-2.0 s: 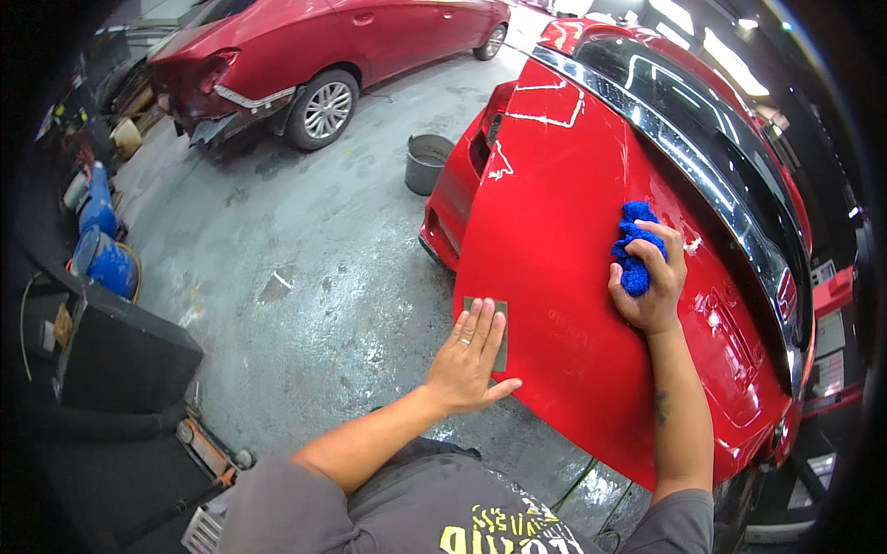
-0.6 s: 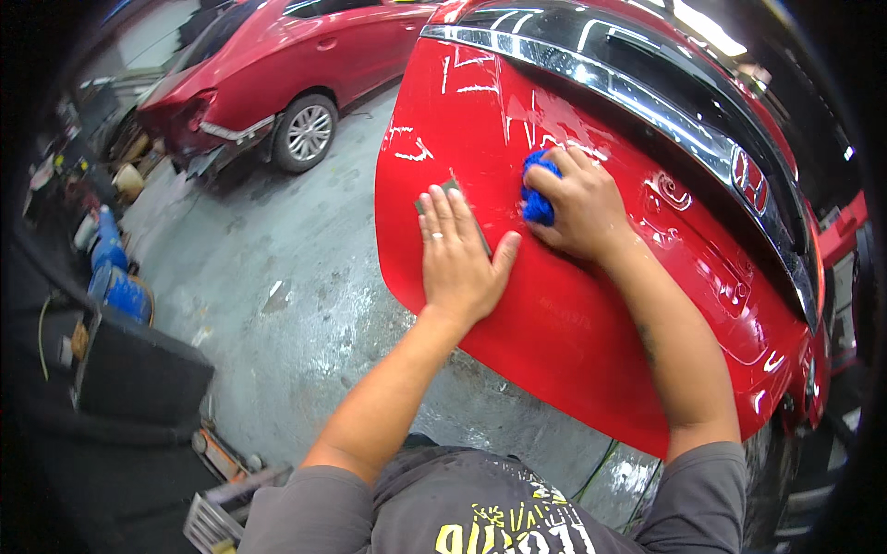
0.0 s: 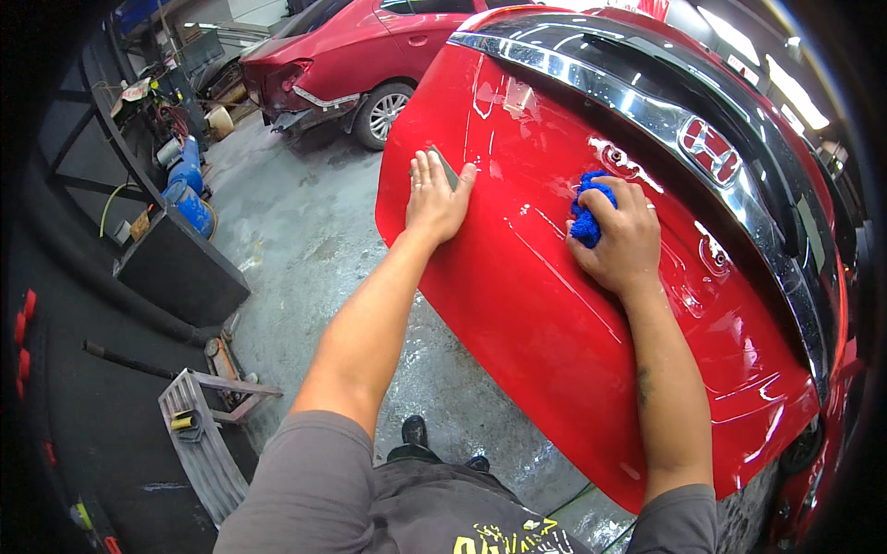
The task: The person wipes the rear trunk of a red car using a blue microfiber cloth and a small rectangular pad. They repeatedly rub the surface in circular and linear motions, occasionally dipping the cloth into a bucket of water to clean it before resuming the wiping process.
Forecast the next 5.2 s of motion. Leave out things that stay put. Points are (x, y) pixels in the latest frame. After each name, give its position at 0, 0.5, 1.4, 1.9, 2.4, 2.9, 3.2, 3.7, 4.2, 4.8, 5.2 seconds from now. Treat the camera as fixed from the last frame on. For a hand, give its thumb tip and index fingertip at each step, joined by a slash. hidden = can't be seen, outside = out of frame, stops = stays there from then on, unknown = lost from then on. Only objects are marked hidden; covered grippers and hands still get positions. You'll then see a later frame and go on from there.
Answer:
blue microfiber cloth: (590, 208) (593, 206) (579, 214) (586, 217) (583, 220) (481, 148) (486, 159) (491, 155) (489, 150) (492, 155) (561, 233)
gray rectangular sanding pad: (439, 169) (415, 202) (434, 255) (427, 237) (441, 267) (446, 285) (409, 236) (415, 156) (428, 119) (440, 205) (430, 171)
left hand: (488, 182)/(440, 157) (452, 200)/(407, 196) (471, 267)/(422, 244) (461, 243)/(417, 220) (479, 287)/(438, 241) (487, 297)/(441, 266) (448, 249)/(409, 221) (440, 193)/(419, 143) (449, 151)/(432, 113) (473, 231)/(442, 184) (459, 178)/(422, 162)
right hand: (578, 233)/(588, 202) (583, 223)/(592, 201) (569, 235)/(574, 212) (575, 235)/(581, 214) (568, 241)/(576, 222) (472, 158)/(481, 138) (475, 169)/(484, 148) (482, 165)/(490, 153) (483, 163)/(489, 149) (480, 170)/(489, 154) (545, 258)/(550, 231)

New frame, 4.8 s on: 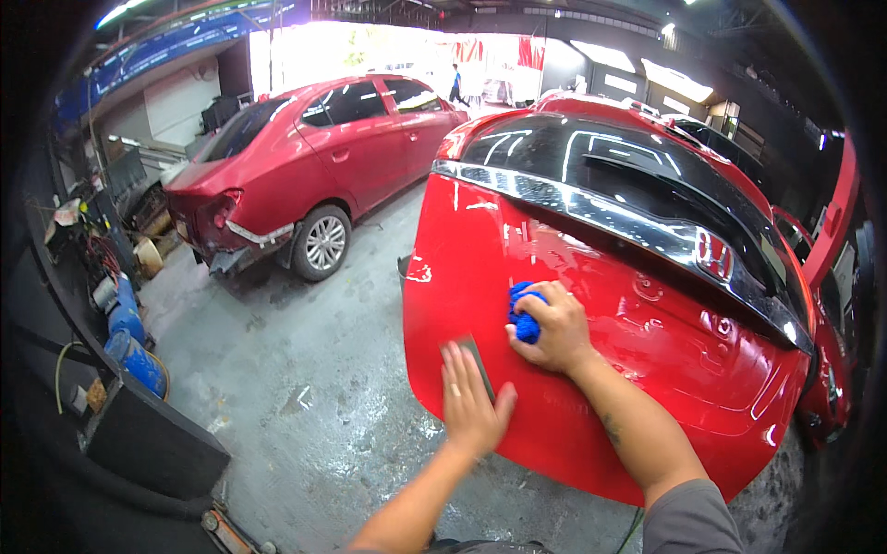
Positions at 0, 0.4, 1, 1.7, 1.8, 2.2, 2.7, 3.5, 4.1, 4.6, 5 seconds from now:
blue microfiber cloth: (525, 312) (612, 366) (613, 364) (604, 365) (612, 361) (618, 360) (614, 361) (621, 359) (620, 359) (619, 359) (610, 360)
gray rectangular sanding pad: (471, 370) (447, 335) (550, 411) (420, 400) (436, 392) (465, 394) (458, 362) (523, 385) (592, 436) (605, 423) (593, 429)
left hand: (513, 384)/(467, 347) (482, 337)/(430, 325) (572, 406)/(526, 385) (463, 401)/(421, 393) (469, 392)/(425, 389) (509, 392)/(453, 387) (507, 360)/(452, 358) (562, 391)/(506, 370) (613, 443)/(575, 410) (632, 441)/(595, 401) (612, 429)/(577, 396)
right hand: (516, 329)/(524, 312) (603, 391)/(607, 370) (608, 391)/(612, 367) (603, 392)/(606, 366) (606, 388)/(610, 361) (612, 381)/(616, 360) (609, 381)/(614, 360) (614, 379)/(619, 359) (613, 379)/(618, 359) (611, 381)/(615, 360) (607, 386)/(610, 361)

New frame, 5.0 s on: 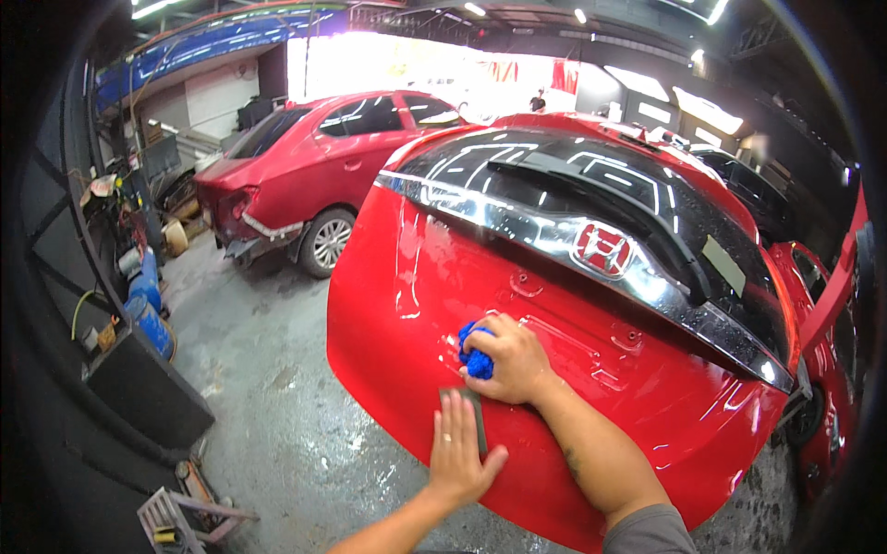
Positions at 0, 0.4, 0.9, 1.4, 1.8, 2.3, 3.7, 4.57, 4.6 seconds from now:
blue microfiber cloth: (475, 350) (478, 352) (471, 360) (473, 359) (487, 357) (492, 356) (481, 346) (445, 546) outside
gray rectangular sanding pad: (464, 420) (449, 390) (445, 458) (441, 454) (449, 461) (434, 438) (366, 297) (387, 323) (382, 322)
left hand: (490, 428)/(450, 382) (477, 408)/(441, 367) (466, 457)/(423, 428) (456, 452)/(412, 425) (482, 466)/(433, 436) (461, 444)/(416, 418) (389, 328)/(373, 285) (399, 368)/(408, 310) (394, 369)/(403, 313)
right hand: (470, 376)/(473, 350) (474, 376)/(475, 350) (464, 376)/(471, 354) (465, 379)/(469, 354) (481, 378)/(483, 355) (484, 375)/(485, 354) (467, 358)/(472, 345) (470, 547)/(468, 545) outside

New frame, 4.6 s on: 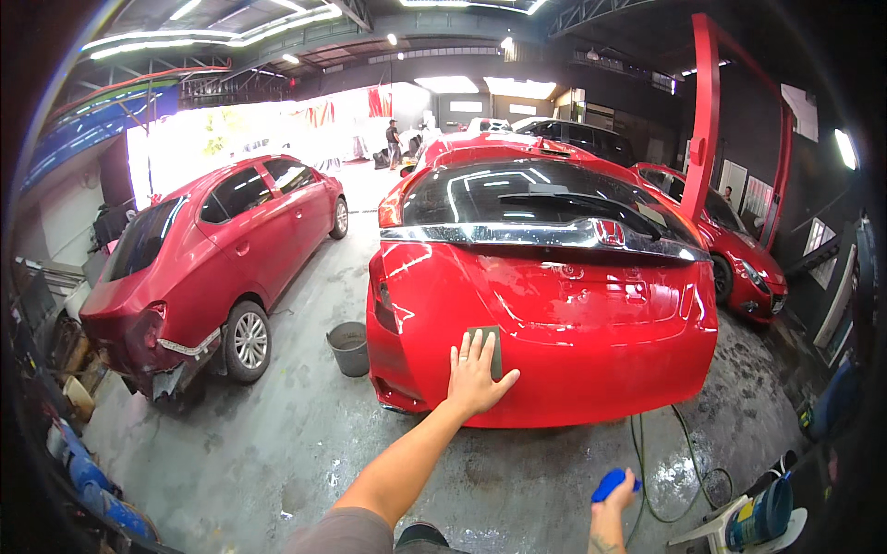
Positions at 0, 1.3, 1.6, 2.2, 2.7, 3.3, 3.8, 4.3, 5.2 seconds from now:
blue microfiber cloth: (613, 485) (340, 402) (388, 367) (492, 288) (467, 267) (466, 268) (466, 268) (476, 281) (557, 318)
gray rectangular sanding pad: (484, 352) (480, 351) (480, 351) (509, 354) (514, 344) (580, 365) (619, 362) (596, 368) (612, 366)
left hand: (517, 379)/(489, 338) (342, 391)/(357, 387) (394, 347)/(410, 350) (492, 302)/(492, 283) (463, 287)/(478, 263) (462, 285)/(477, 262) (459, 285)/(473, 261) (476, 306)/(481, 285) (557, 337)/(562, 321)
right hand: (629, 466)/(621, 471) (435, 469)/(447, 463) (454, 439)/(472, 427) (458, 357)/(498, 339) (475, 335)/(512, 328) (539, 351)/(578, 353) (582, 345)/(617, 348) (557, 352)/(594, 356) (581, 350)/(609, 350)

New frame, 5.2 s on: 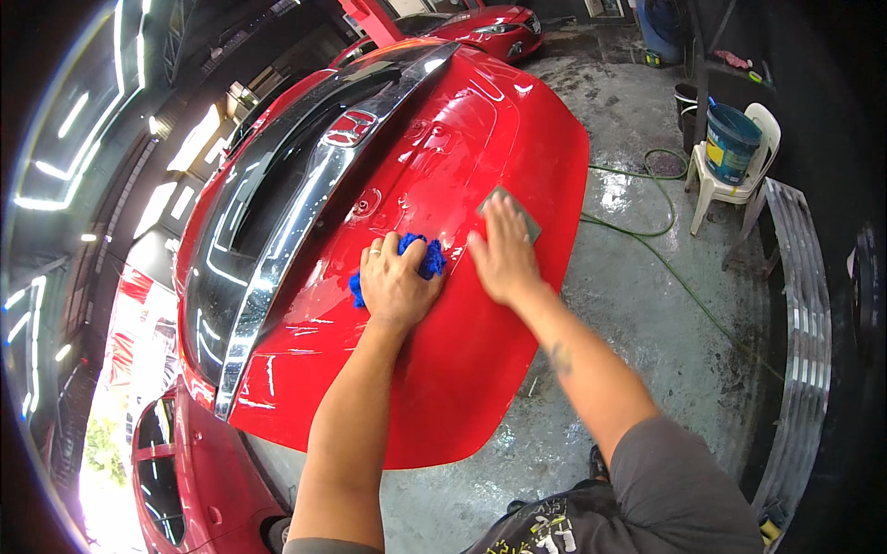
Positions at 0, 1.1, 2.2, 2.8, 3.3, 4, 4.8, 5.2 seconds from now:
gray rectangular sanding pad: (509, 217) (476, 353) (569, 241) (517, 370) (456, 416) (526, 230) (487, 300) (487, 346)
left hand: (435, 270)/(419, 253) (433, 275)/(415, 258) (439, 266)/(421, 250) (443, 267)/(424, 249) (439, 266)/(427, 250) (441, 264)/(430, 247) (437, 269)/(424, 251) (458, 252)/(434, 240)
right hand: (468, 248)/(487, 210) (446, 387)/(466, 328) (528, 269)/(561, 240) (475, 406)/(506, 353) (431, 435)/(448, 382) (473, 264)/(501, 225) (449, 357)/(461, 302) (471, 394)/(466, 348)

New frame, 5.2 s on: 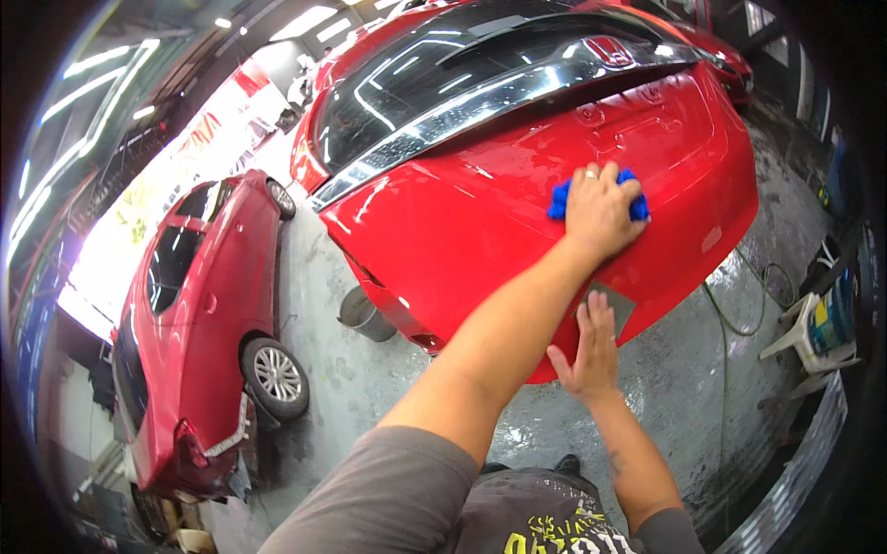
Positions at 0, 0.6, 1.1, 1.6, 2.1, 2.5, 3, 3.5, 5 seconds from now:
blue microfiber cloth: (610, 197) (484, 227) (364, 143) (364, 140) (363, 140) (363, 138) (367, 136) (365, 135) (346, 135)
gray rectangular sanding pad: (606, 309) (551, 302) (513, 240) (470, 204) (435, 196) (436, 204) (454, 208) (414, 193) (398, 251)
left hand: (640, 221)/(630, 196) (501, 239)/(497, 225) (385, 151)/(368, 133) (387, 149)/(367, 131) (388, 149)/(365, 128) (387, 146)/(366, 125) (388, 144)/(369, 127) (386, 144)/(368, 128) (363, 143)/(345, 129)
right hand: (563, 338)/(592, 298) (515, 351)/(525, 306) (496, 309)/(492, 250) (474, 270)/(453, 217) (437, 251)/(418, 205) (432, 265)/(417, 209) (441, 266)/(428, 207) (401, 258)/(392, 198) (375, 308)/(366, 252)

